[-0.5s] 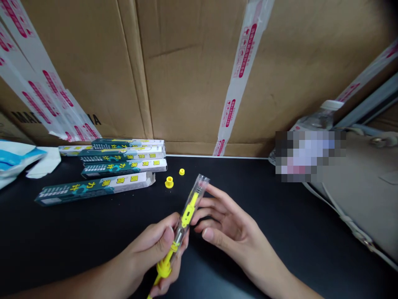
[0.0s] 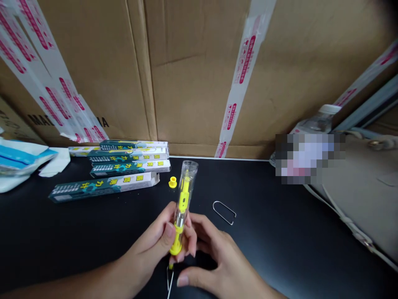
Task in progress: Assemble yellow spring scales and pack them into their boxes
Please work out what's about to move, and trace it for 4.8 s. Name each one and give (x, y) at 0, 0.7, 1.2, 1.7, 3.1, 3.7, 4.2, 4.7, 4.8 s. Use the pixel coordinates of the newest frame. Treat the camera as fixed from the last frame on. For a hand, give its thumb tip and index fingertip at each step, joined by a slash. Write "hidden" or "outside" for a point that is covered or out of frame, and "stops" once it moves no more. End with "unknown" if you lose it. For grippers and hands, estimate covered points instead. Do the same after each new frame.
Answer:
clear and yellow spring scale body: (181, 216) (180, 204) (181, 202) (181, 201) (179, 217) (180, 215) (181, 214) (179, 213) (178, 212)
small metal coil spring: hidden hidden hidden hidden (229, 194) (228, 207) hidden hidden hidden
left hand: (177, 221)/(191, 232) (184, 218)/(198, 231) (186, 219)/(199, 229) (186, 216)/(196, 224) (151, 238)/(181, 213) (149, 230)/(180, 210) (149, 228)/(179, 208) (151, 223)/(179, 208) (152, 220)/(178, 208)
right hand: (173, 290)/(175, 221) (177, 255)/(186, 213) (188, 248)/(199, 205) (190, 243)/(196, 209) (228, 199)/(226, 188) (224, 212)/(223, 204) (218, 209)/(216, 201) (220, 209)/(216, 196) (220, 211)/(215, 199)

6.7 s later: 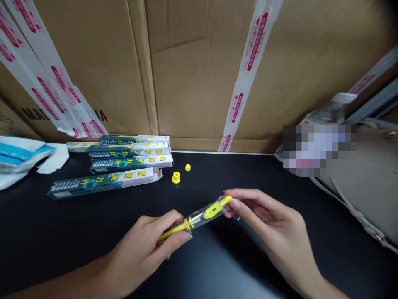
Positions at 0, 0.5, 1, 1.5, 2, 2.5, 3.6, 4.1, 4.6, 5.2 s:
clear and yellow spring scale body: (188, 223) (184, 217) (181, 211) (178, 210) (173, 205) (177, 207) (180, 210) (181, 212) (181, 215) (181, 217)
large yellow flanged plug: (176, 177) (176, 177) (176, 177) (176, 177) (195, 186) (223, 199) (227, 198) (221, 200) (217, 206) (213, 211)
left hand: (188, 231)/(176, 245) (175, 222)/(186, 217) (174, 215)/(186, 211) (173, 212)/(184, 211) (166, 206)/(176, 205) (173, 210)/(180, 210) (174, 212)/(181, 208) (175, 215)/(181, 216) (176, 218)/(181, 218) (180, 225)/(180, 216)
right hand: (230, 203)/(225, 196) (226, 205)/(222, 195) (226, 201)/(231, 172) (181, 192)/(182, 168) (205, 195)/(210, 196) (219, 207)/(223, 202) (227, 203)/(225, 197) (227, 207)/(217, 195) (222, 210)/(216, 199) (215, 217)/(213, 203)

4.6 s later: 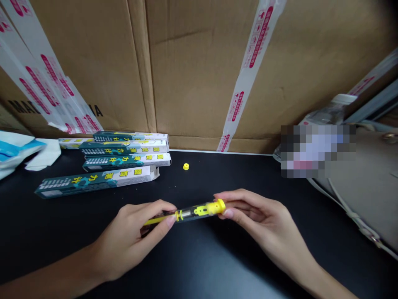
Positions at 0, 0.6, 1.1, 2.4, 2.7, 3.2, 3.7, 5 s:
clear and yellow spring scale body: (178, 216) (178, 218) (176, 213) (175, 209) (174, 213) stops
large yellow flanged plug: (216, 207) (212, 212) (211, 206) (208, 199) (208, 203) (207, 199) (208, 202) (207, 204)
small yellow screw cap: (185, 166) (185, 166) (185, 166) (185, 168) (207, 175) (218, 198) (220, 202) (219, 202)
left hand: (173, 219)/(179, 219) (177, 226)/(177, 217) (176, 220)/(177, 215) (172, 214)/(181, 196) (172, 218)/(185, 203) (171, 215)/(183, 201) (170, 218)/(183, 205) (172, 216)/(183, 205)
right hand: (221, 212)/(216, 200) (214, 218)/(212, 204) (219, 214)/(216, 194) (187, 172)/(182, 167) (208, 176)/(203, 170) (218, 201)/(213, 191) (222, 203)/(216, 195) (220, 204)/(214, 200)

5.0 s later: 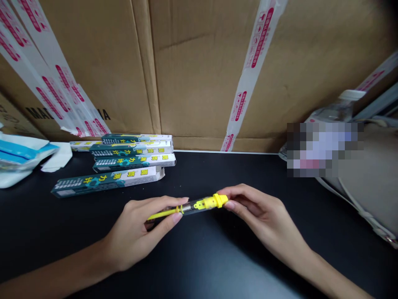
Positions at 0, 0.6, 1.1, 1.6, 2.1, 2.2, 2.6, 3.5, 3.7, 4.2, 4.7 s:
large yellow flanged plug: (212, 202) (208, 208) (207, 206) (207, 206) (207, 208) (207, 209) (209, 208) (209, 208) (210, 214) (210, 213) (208, 210)
small yellow screw cap: (224, 200) (219, 210) (217, 206) (217, 206) (217, 209) (218, 210) (218, 206) (218, 208) (219, 212) (219, 211) (217, 207)
right hand: (225, 202)/(219, 199) (219, 215)/(216, 210) (217, 211)/(216, 208) (216, 208)/(217, 205) (215, 210)/(219, 215) (218, 215)/(219, 218) (219, 205)/(217, 212) (217, 215)/(214, 209) (220, 214)/(219, 220) (221, 208)/(215, 211) (219, 208)/(216, 209)

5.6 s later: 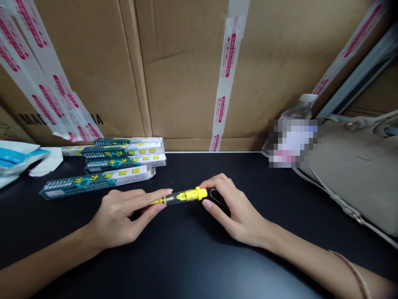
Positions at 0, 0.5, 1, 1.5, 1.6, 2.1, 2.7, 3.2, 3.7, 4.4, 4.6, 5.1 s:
clear and yellow spring scale body: (162, 200) (164, 214) (162, 210) (163, 199) (162, 199) (162, 201) (160, 202) (162, 204) (163, 208) (161, 209) (160, 209) (164, 211)
large yellow flanged plug: (194, 194) (199, 211) (196, 206) (193, 198) (192, 198) (192, 199) (190, 200) (192, 203) (194, 207) (193, 206) (191, 206) (194, 209)
small yellow screw cap: (204, 194) (209, 210) (207, 205) (203, 199) (202, 198) (202, 199) (200, 199) (202, 203) (204, 207) (204, 206) (202, 206) (205, 209)
left hand: (161, 204)/(172, 191) (161, 216)/(174, 203) (159, 212)/(172, 200) (164, 205)/(174, 190) (161, 202)/(172, 190) (159, 204)/(171, 197) (156, 203)/(171, 194) (154, 205)/(173, 195) (157, 208)/(174, 197) (158, 209)/(173, 199) (158, 208)/(172, 199) (158, 212)/(173, 201)
right hand: (205, 201)/(200, 194) (209, 207)/(212, 221) (205, 211)/(201, 208) (203, 203)/(199, 197) (203, 202)/(200, 197) (203, 203)/(200, 201) (203, 203)/(200, 198) (202, 209)/(200, 206) (205, 207)/(206, 217) (204, 208)/(202, 211) (205, 208)/(201, 207) (205, 207)/(203, 215)

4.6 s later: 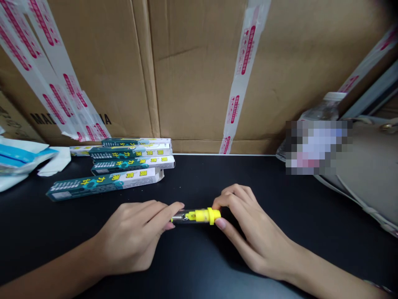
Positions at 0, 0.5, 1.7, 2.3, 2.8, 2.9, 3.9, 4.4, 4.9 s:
clear and yellow spring scale body: (170, 218) (175, 220) (168, 204) (163, 204) (164, 201) (164, 201) (174, 199) (172, 197) (170, 201)
large yellow flanged plug: (205, 216) (208, 219) (196, 199) (192, 201) (187, 202) (188, 202) (201, 196) (200, 195) (200, 199)
small yellow screw cap: (217, 216) (220, 220) (206, 198) (203, 200) (199, 203) (199, 203) (210, 195) (208, 195) (208, 198)
U-shaped metal wire handle: (234, 209) (234, 209) (234, 209) (237, 221) (223, 222) (214, 221) (216, 199) (216, 200) (224, 205)
left hand: (169, 217)/(184, 207) (168, 221)/(185, 209) (166, 208)/(179, 197) (175, 210)/(178, 194) (159, 204)/(180, 197) (159, 205)/(181, 197) (195, 200)/(192, 194) (193, 199)/(191, 198) (197, 203)/(192, 200)
right hand: (220, 219)/(216, 218) (221, 218)/(219, 228) (237, 199)/(217, 186) (235, 206)/(234, 208) (220, 207)/(213, 202) (217, 210)/(210, 203) (222, 199)/(218, 200) (220, 203)/(222, 206) (221, 200)/(223, 206)

